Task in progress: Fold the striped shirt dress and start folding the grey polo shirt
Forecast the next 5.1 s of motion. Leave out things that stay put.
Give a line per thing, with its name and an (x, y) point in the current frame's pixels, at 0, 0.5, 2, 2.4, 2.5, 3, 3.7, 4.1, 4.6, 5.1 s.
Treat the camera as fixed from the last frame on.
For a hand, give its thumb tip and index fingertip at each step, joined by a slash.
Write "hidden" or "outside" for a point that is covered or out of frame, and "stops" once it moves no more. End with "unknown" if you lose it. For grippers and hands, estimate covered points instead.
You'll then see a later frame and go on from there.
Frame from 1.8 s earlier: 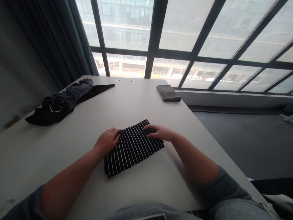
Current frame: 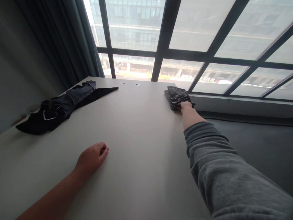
grey polo shirt: (68, 101) (68, 101) (70, 98) (73, 94) (70, 85) (129, 129) (130, 134) (129, 137) (130, 148) (131, 149)
left hand: (107, 148)/(104, 153) (107, 148)/(105, 152) (63, 115)/(58, 109) (64, 86)/(59, 82) (56, 72)/(54, 69) (118, 154)/(121, 153) (128, 172)/(132, 170) (124, 169)/(128, 163) (117, 156)/(117, 155) (121, 156)/(119, 150)

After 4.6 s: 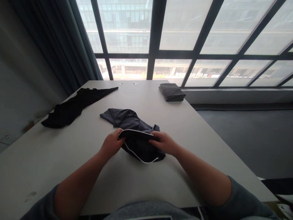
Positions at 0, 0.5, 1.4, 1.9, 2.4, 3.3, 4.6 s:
left hand: (126, 136)/(126, 136) (129, 135)/(126, 133) (125, 132)/(128, 132) (131, 139)/(129, 133) (125, 134)/(125, 133) (127, 136)/(127, 134) (124, 137)/(121, 142)
right hand: (150, 141)/(151, 142) (153, 132)/(153, 135) (159, 129)/(158, 129) (152, 140)/(151, 135) (152, 136)/(152, 136) (156, 130)/(165, 136) (153, 144)/(157, 147)

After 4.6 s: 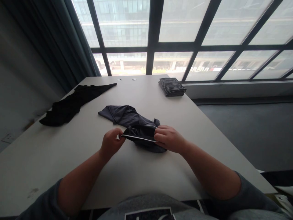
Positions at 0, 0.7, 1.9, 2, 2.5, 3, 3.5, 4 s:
left hand: (123, 134)/(120, 138) (132, 145)/(133, 133) (125, 138)/(127, 140) (129, 141)/(129, 144) (130, 140)/(132, 141) (119, 134)/(123, 139) (116, 129)/(119, 128) (130, 149)/(134, 151)
right hand: (152, 140)/(157, 142) (161, 129)/(166, 134) (153, 140)/(157, 137) (152, 139)/(151, 134) (151, 148)/(152, 150) (156, 138)/(146, 139) (157, 129)/(158, 131) (153, 135)/(143, 133)

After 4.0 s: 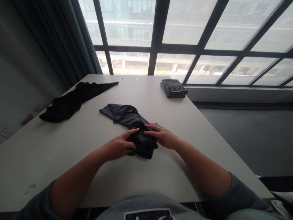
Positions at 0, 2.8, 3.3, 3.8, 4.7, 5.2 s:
grey polo shirt: (136, 126) hidden (139, 136) (132, 130) (133, 140) (133, 138)

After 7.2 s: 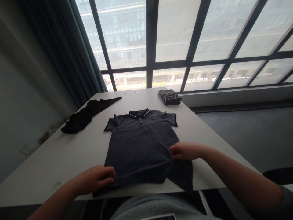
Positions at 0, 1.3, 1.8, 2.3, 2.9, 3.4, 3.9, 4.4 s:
grey polo shirt: (141, 148) (146, 152) (145, 150) (144, 152) (143, 151) (145, 151) (146, 151) (147, 148)
left hand: (111, 178)/(112, 180) (123, 114)/(121, 113) (122, 113)/(121, 112) (123, 111)/(123, 112) (124, 111)/(122, 111) (134, 114)/(133, 111) (132, 113)/(130, 110) (139, 113)/(136, 110)
right hand: (174, 157)/(173, 159) (167, 114)/(169, 113) (167, 117)/(168, 113) (166, 117)/(168, 113) (167, 116)/(171, 113) (166, 115)/(170, 111) (164, 115)/(165, 112) (152, 114)/(154, 110)

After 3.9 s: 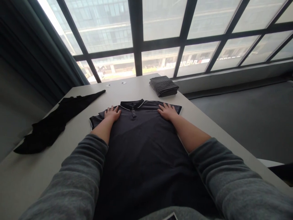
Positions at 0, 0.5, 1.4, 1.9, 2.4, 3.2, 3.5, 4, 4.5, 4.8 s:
left hand: (121, 110)/(117, 106) (128, 110)/(125, 106) (112, 109)/(108, 107) (118, 112)/(117, 108) (116, 112)/(112, 108) (92, 123)/(87, 119) (93, 123)/(88, 118) (91, 122)/(89, 119) stops
right hand: (158, 109)/(160, 105) (145, 109)/(146, 104) (144, 105)/(148, 100) (145, 103)/(147, 100) (162, 108)/(162, 103) unknown

